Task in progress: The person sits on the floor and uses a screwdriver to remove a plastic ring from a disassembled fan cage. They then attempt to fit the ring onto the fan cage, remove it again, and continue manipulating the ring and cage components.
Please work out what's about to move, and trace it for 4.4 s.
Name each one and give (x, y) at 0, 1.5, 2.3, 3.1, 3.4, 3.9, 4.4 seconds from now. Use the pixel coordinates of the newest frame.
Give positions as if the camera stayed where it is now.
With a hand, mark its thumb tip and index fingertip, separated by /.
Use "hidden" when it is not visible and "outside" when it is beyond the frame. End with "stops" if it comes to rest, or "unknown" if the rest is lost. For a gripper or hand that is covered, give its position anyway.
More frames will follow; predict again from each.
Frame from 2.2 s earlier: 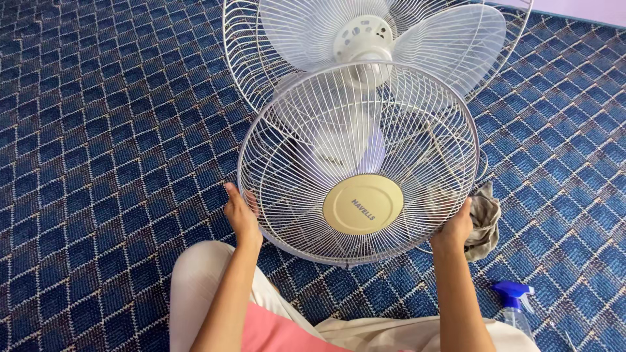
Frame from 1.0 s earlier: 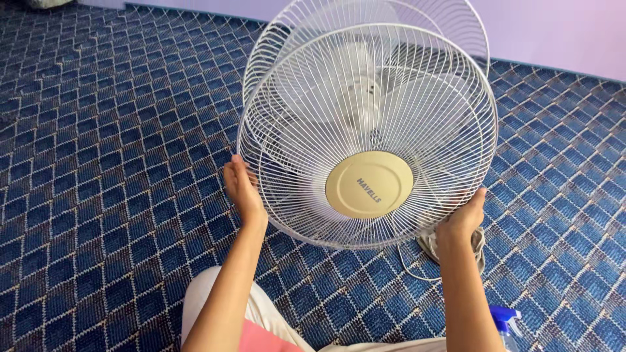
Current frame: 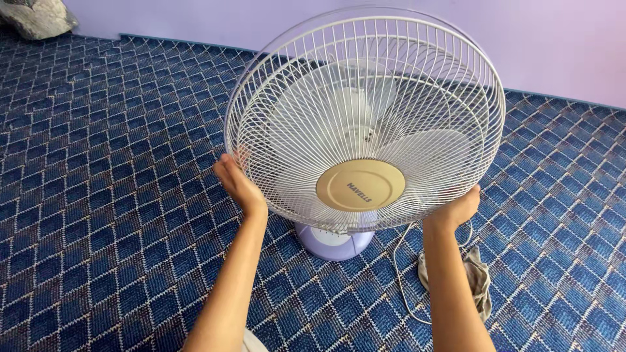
white wire front fan grille with gold badge: (364, 137) (363, 145) (363, 144) (363, 146) stops
left hand: (223, 159)/(235, 161) (230, 169)/(235, 155) (231, 166)/(235, 154) (231, 167)/(233, 154) (230, 168)/(226, 149) (232, 172)/(228, 149) (230, 172)/(230, 154)
right hand: (475, 185)/(461, 178) (482, 188)/(466, 170) (482, 185)/(466, 172) (484, 185)/(471, 168) (484, 192)/(479, 170) (476, 191)/(472, 176) (479, 190)/(469, 175)

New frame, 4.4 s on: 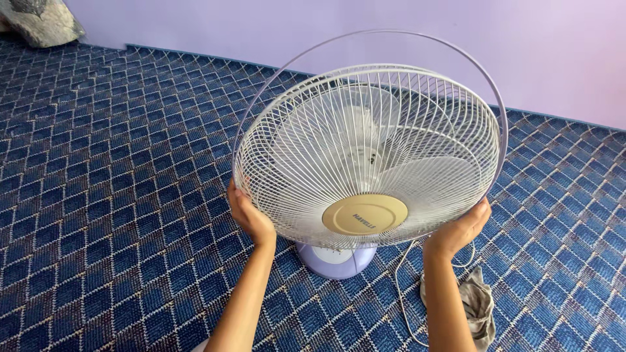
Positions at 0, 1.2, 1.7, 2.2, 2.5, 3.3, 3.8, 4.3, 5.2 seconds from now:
white wire front fan grille with gold badge: (367, 168) (360, 237) (356, 249) (357, 251) (352, 239) (353, 240) (366, 245) (377, 240) (373, 249)
lavender plastic rim ring: (370, 140) (362, 208) (360, 218) (372, 210) (365, 219) (350, 230) (356, 226) (362, 241) (362, 245)
left hand: (237, 192)/(236, 174) (245, 239)/(255, 232) (244, 244)/(258, 235) (245, 244)/(255, 242) (242, 243)/(252, 243) (244, 242)/(250, 236) (228, 216)/(238, 204) (228, 222)/(238, 224) (285, 188)/(290, 208)
right hand: (486, 206)/(474, 191) (470, 265)/(467, 251) (467, 263)/(457, 253) (497, 228)/(490, 219) (492, 234)/(479, 228) (456, 208)/(444, 212) (481, 218)/(466, 227) (492, 222)/(475, 231) (488, 232)/(474, 240)

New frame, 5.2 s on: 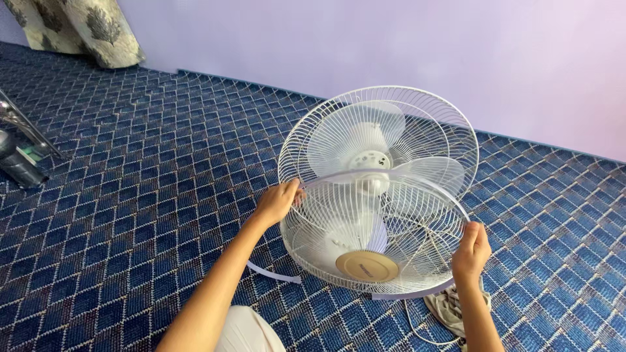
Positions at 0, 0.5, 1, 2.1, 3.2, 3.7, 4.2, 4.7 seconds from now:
white wire front fan grille with gold badge: (372, 237) (388, 216) (391, 199) (376, 236) (377, 242) (377, 242) (373, 243) (371, 241)
lavender plastic rim ring: (362, 233) (384, 212) (395, 195) (387, 248) (386, 241) (381, 241) (376, 241) (373, 240)
left hand: (297, 180)/(301, 199) (304, 154)/(307, 171) (305, 148)/(303, 165) (309, 195)/(307, 206) (297, 195)/(298, 201) stops
right hand: (474, 225)/(462, 233) (519, 201)/(501, 215) (528, 167)/(508, 184) (495, 215)/(481, 213) (489, 224)/(482, 218) (475, 229)/(471, 222) (475, 232)/(469, 228) (475, 235)/(472, 234)

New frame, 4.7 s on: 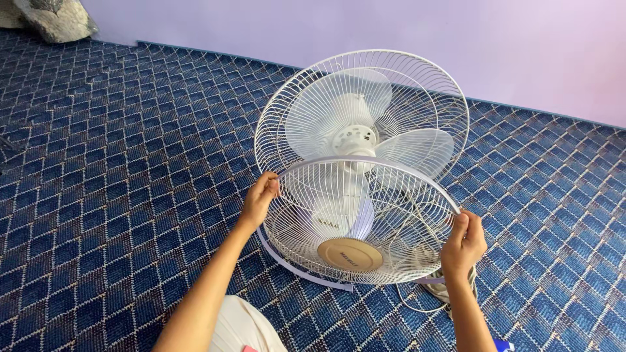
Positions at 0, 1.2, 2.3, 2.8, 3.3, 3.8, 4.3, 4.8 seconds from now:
white wire front fan grille with gold badge: (358, 225) (405, 155) (410, 157) (408, 159) (407, 159) (405, 157) (406, 155) (400, 161)
lavender plastic rim ring: (360, 224) (389, 139) (388, 146) (386, 147) (385, 149) (383, 150) (386, 150) (380, 158)
left hand: (276, 181)/(280, 186) (269, 98)/(271, 113) (268, 112)/(270, 117) (269, 107)/(279, 111) (270, 103)/(284, 119) (280, 104)/(286, 115) (279, 104)/(282, 110) (280, 118)/(270, 113)
right hand: (464, 214)/(461, 213) (519, 135)/(497, 143) (515, 137)/(492, 137) (509, 131)/(486, 129) (508, 134)/(481, 134) (500, 127)/(473, 141) (504, 131)/(479, 139) (503, 143)/(484, 138)

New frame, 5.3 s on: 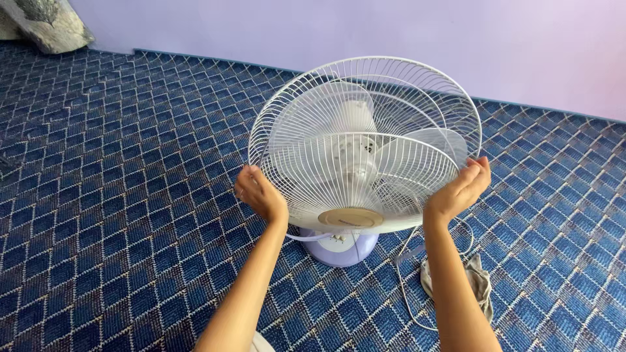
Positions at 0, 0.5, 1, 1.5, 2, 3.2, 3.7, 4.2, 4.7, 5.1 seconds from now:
white wire front fan grille with gold badge: (358, 190) (359, 276) (384, 337) outside (385, 351) (377, 329) stops
lavender plastic rim ring: (358, 171) (334, 215) (330, 257) (308, 277) (316, 231) (427, 170) (404, 341) (392, 342) (382, 344) (368, 325)
left hand: (254, 169)/(250, 169) (236, 254)/(248, 253) (227, 308)/(239, 323) outside (196, 266)/(212, 292) (248, 160)/(259, 190) outside (280, 300)/(263, 278) (277, 300)/(273, 297) (256, 291)/(259, 293)
right hand: (475, 169)/(477, 159) (497, 268)/(476, 258) (492, 347)/(498, 340) outside (464, 329)/(477, 316) (501, 201)/(498, 197) (516, 331)/(509, 314) (487, 330)/(479, 326) (486, 311)/(477, 306) (484, 296)/(477, 300)

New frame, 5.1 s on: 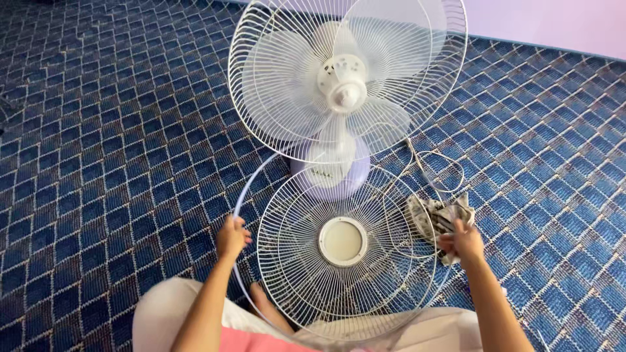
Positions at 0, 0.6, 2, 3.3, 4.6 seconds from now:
white wire front fan grille with gold badge: (344, 241) (344, 241) (344, 241) (355, 236) (357, 244)
lavender plastic rim ring: (344, 249) (349, 251) (352, 234) (351, 238) (356, 245)
left hand: (240, 220)/(243, 222) (274, 205)/(274, 213) (266, 204)/(270, 210) (271, 205)/(278, 208) (277, 209)/(282, 207)
right hand: (455, 222)/(449, 228) (435, 252)/(428, 250) (448, 248)/(447, 245) (447, 247)/(445, 242) (449, 249)/(448, 239)

